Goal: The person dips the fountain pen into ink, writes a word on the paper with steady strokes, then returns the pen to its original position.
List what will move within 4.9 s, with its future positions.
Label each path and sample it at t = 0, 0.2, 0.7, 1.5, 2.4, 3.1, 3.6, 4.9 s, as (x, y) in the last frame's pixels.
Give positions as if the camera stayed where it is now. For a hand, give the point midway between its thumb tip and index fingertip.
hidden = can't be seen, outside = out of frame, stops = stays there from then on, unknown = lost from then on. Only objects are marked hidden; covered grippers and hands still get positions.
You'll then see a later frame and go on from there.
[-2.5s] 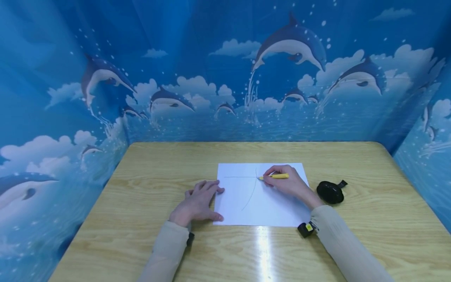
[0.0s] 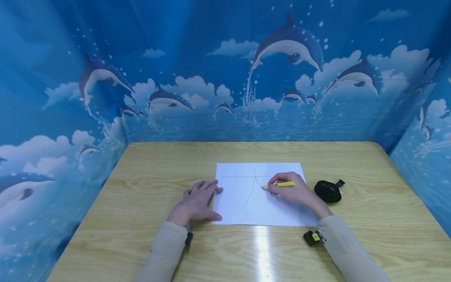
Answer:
yellow fountain pen: (280, 185) (280, 185) (281, 186) (284, 190) (288, 195) (292, 200) (296, 202) (306, 196)
right hand: (268, 187) (268, 187) (269, 189) (272, 192) (276, 199) (280, 204) (283, 207) (291, 195)

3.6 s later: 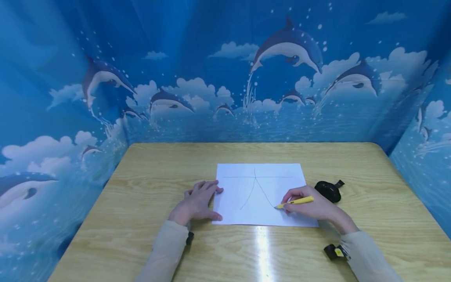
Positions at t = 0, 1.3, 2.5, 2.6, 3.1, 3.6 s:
yellow fountain pen: (295, 202) (306, 197) (308, 194) (309, 194) (331, 190) hidden
right hand: (283, 207) (291, 196) (304, 189) (307, 189) (330, 185) unknown

